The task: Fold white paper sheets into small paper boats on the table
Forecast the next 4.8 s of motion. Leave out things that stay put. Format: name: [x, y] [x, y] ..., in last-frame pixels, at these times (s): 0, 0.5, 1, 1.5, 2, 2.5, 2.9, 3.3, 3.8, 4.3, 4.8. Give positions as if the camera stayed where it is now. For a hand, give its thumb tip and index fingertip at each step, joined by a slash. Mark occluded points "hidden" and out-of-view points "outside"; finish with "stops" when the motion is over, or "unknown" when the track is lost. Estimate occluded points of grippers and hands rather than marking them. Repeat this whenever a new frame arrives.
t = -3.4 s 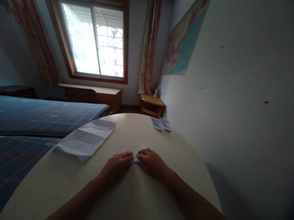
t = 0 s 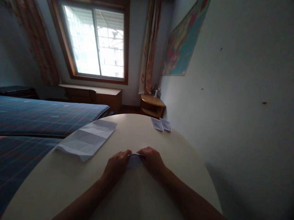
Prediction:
white paper boat: [135, 160] [135, 161] [135, 160] [135, 161] [136, 160] [136, 156] [138, 156] [137, 153] [140, 149] [136, 146] [136, 146]
left hand: [128, 156]/[130, 157] [126, 158]/[130, 158] [127, 159]/[131, 158] [127, 159]/[131, 160] [126, 160]/[133, 156] [129, 159]/[133, 152] [126, 156]/[127, 148] [122, 153]/[127, 152] [124, 154]/[126, 154] [128, 157]/[128, 159] [126, 156]/[128, 152]
right hand: [141, 155]/[136, 155] [140, 155]/[136, 155] [140, 156]/[136, 155] [141, 156]/[136, 155] [143, 156]/[137, 155] [141, 154]/[137, 148] [149, 160]/[147, 142] [152, 152]/[149, 150] [154, 143]/[155, 146] [144, 154]/[144, 150] [139, 162]/[138, 162]

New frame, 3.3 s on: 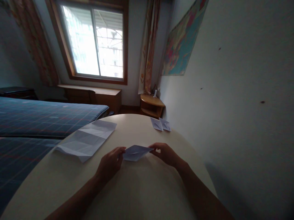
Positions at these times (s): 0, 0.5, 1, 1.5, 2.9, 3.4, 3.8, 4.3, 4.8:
white paper boat: [136, 153] [139, 149] [135, 146] [135, 146] [152, 126] [146, 123] stops
left hand: [121, 154]/[126, 152] [123, 155]/[125, 155] [128, 157]/[127, 159] [125, 156]/[127, 153] [122, 158]/[126, 154] [122, 157]/[126, 152] [122, 157]/[126, 153] [98, 147]/[96, 139] [96, 146]/[93, 143]
right hand: [151, 152]/[148, 150] [154, 143]/[154, 146] [144, 154]/[143, 150] [138, 162]/[138, 162] [156, 133]/[156, 134] [149, 129]/[149, 129] [150, 131]/[149, 127] [146, 146]/[145, 140] [143, 148]/[142, 145]

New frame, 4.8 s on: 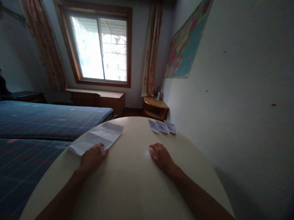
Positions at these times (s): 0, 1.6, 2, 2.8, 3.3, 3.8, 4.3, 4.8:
creased white paper sheet: [98, 139] [133, 168] [137, 177] [148, 173] stops
creased white paper sheet: hidden [111, 141] [108, 142] [100, 143] stops
left hand: [106, 148]/[103, 146] [112, 150]/[115, 146] unknown
right hand: [152, 151]/[150, 147] [148, 184]/[145, 185] [137, 193]/[133, 165] [150, 156]/[152, 147] [140, 163]/[139, 151] [159, 152]/[162, 143] [149, 167]/[151, 154] [151, 162]/[150, 151]

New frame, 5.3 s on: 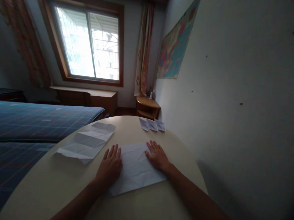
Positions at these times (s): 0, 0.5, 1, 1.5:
creased white paper sheet: [136, 166] [134, 165] [135, 166] [129, 170]
left hand: [121, 161]/[122, 150] [135, 173]/[136, 158] [128, 164]/[126, 152] [126, 164]/[125, 162]
right hand: [146, 151]/[147, 143] [142, 156]/[143, 147] [149, 159]/[151, 148] [139, 153]/[137, 143]

